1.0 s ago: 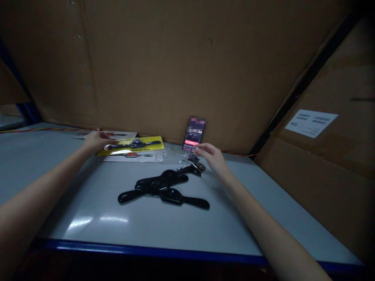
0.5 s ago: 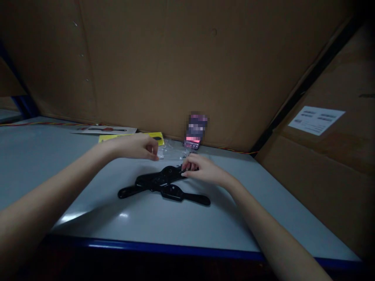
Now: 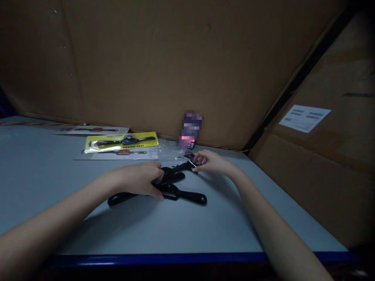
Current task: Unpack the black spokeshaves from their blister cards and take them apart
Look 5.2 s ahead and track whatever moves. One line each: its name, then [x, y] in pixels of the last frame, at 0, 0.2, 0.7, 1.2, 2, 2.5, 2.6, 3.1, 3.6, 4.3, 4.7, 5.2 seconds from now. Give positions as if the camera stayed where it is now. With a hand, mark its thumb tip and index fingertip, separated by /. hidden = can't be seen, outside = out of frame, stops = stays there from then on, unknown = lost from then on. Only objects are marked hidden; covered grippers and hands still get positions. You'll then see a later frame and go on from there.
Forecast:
black spokeshave: [169, 192] [168, 182] [168, 167] [168, 171] [165, 166] [164, 162] [164, 163] [165, 168] [166, 174] [168, 171] [158, 149] [159, 152]
steel spokeshave blade: hidden hidden [203, 161] [191, 153] [165, 164] [164, 160] [164, 161] [165, 165] hidden hidden hidden hidden
black spokeshave cap plate: hidden hidden hidden [194, 171] [194, 171] [194, 166] [194, 165] [193, 146] [169, 169] [168, 168] [157, 148] [157, 151]
left hand: [162, 198]/[158, 189] [165, 190]/[159, 188] [167, 169]/[157, 172] [168, 158]/[154, 178] [166, 163]/[155, 172] [165, 160]/[155, 170] [165, 160]/[155, 170] [166, 164]/[157, 174] [168, 168]/[159, 180] [168, 173]/[157, 178] [159, 153]/[153, 159] [161, 155]/[154, 161]
right hand: [195, 170]/[195, 163] [193, 169]/[194, 162] [196, 166]/[200, 163] [190, 153]/[192, 148] [198, 149]/[198, 150] [191, 169]/[194, 162] [191, 168]/[194, 162] [194, 147]/[196, 147] [171, 168]/[171, 166] [182, 156]/[180, 154] [188, 160]/[187, 159] [177, 168]/[178, 166]

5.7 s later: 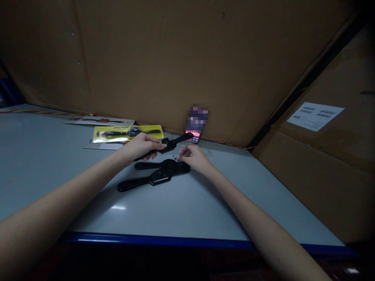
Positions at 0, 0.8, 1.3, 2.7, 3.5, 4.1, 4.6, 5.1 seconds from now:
black spokeshave: [167, 145] [167, 145] [172, 154] [172, 145] [174, 144] [174, 149] stops
black spokeshave cap plate: [166, 143] [166, 143] [172, 151] hidden hidden hidden hidden hidden
small silver thumbscrew: [179, 158] [192, 142] [177, 149] stops
left hand: [169, 147]/[161, 153] [169, 147]/[162, 153] [173, 155]/[164, 162] [170, 151]/[176, 144] [172, 151]/[176, 146] [177, 151]/[169, 163] stops
right hand: [179, 158]/[181, 156] [193, 141]/[192, 140] [181, 151]/[178, 148] [175, 148]/[184, 150] [177, 148]/[185, 147] [178, 152]/[177, 150] [180, 153]/[176, 150] [180, 151]/[180, 152]

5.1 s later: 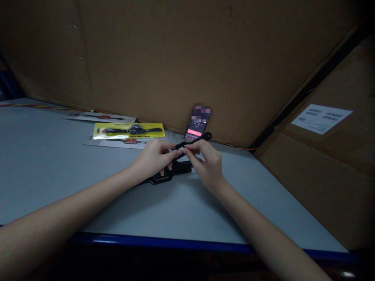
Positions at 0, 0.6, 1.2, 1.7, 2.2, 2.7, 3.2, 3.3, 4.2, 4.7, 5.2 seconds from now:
right hand: [186, 151]/[186, 152] [182, 150]/[186, 159] [182, 153]/[185, 149] [183, 157]/[188, 160] [187, 151]/[185, 152] [185, 154]/[183, 153] [187, 153]/[182, 150] [186, 152]/[184, 150] [185, 156]/[183, 153] [188, 151]/[186, 150] [185, 155]/[183, 153]

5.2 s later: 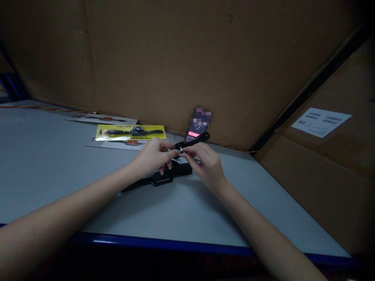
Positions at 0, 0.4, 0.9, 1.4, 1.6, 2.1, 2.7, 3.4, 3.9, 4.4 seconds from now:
left hand: [179, 153]/[175, 161] [179, 154]/[174, 162] [180, 154]/[179, 157] [177, 153]/[178, 154] [177, 153]/[178, 153] [180, 154]/[176, 162] [183, 155]/[173, 167] stops
right hand: [185, 156]/[183, 154] [185, 154]/[185, 158] [187, 153]/[184, 156] [185, 152]/[185, 158] [184, 150]/[184, 160] [185, 150]/[184, 160] [184, 152]/[183, 153] [186, 152]/[182, 150] [185, 152]/[185, 154] [188, 151]/[189, 150]

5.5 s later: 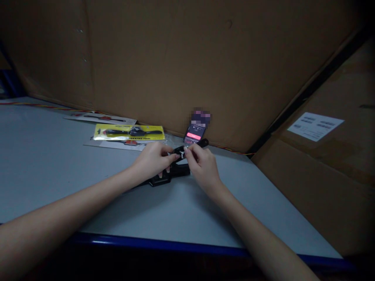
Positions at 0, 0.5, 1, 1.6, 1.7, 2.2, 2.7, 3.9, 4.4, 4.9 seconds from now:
black spokeshave: [179, 153] [179, 154] [179, 157] [177, 153] [177, 153] [178, 154] [179, 158] [177, 158] [178, 165] [178, 164]
small silver thumbscrew: [183, 154] [178, 153] [180, 154] [180, 151] [179, 151] [178, 154] [179, 158] [189, 154] [180, 158] [186, 161]
left hand: [181, 157]/[172, 167] [178, 157]/[172, 168] [181, 160]/[173, 171] [179, 156]/[170, 168] [179, 156]/[170, 168] [180, 156]/[171, 169] [178, 161]/[170, 169] [178, 159]/[170, 165] [178, 166]/[170, 172] [178, 166]/[170, 173]
right hand: [186, 150]/[187, 160] [179, 155]/[183, 161] [182, 154]/[182, 162] [181, 149]/[185, 164] [180, 150]/[185, 164] [178, 153]/[183, 158] [178, 162]/[184, 164] [194, 152]/[193, 147] [180, 174]/[178, 160] [189, 159]/[182, 151]

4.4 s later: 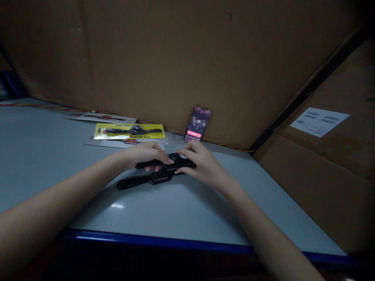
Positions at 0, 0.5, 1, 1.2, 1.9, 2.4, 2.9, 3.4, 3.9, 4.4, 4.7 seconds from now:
black spokeshave: [175, 161] [175, 160] [173, 162] [173, 162] [174, 158] [174, 159] [174, 159] [175, 157] [174, 154] [176, 158] [175, 153]
right hand: [178, 170]/[175, 156] [186, 154]/[179, 146] [177, 158]/[173, 156] [177, 158]/[172, 157] [177, 158]/[176, 153] [180, 157]/[176, 155] [179, 156]/[181, 158] [177, 154]/[180, 157] [181, 157]/[177, 151] [182, 153]/[180, 151] [181, 154]/[181, 154]

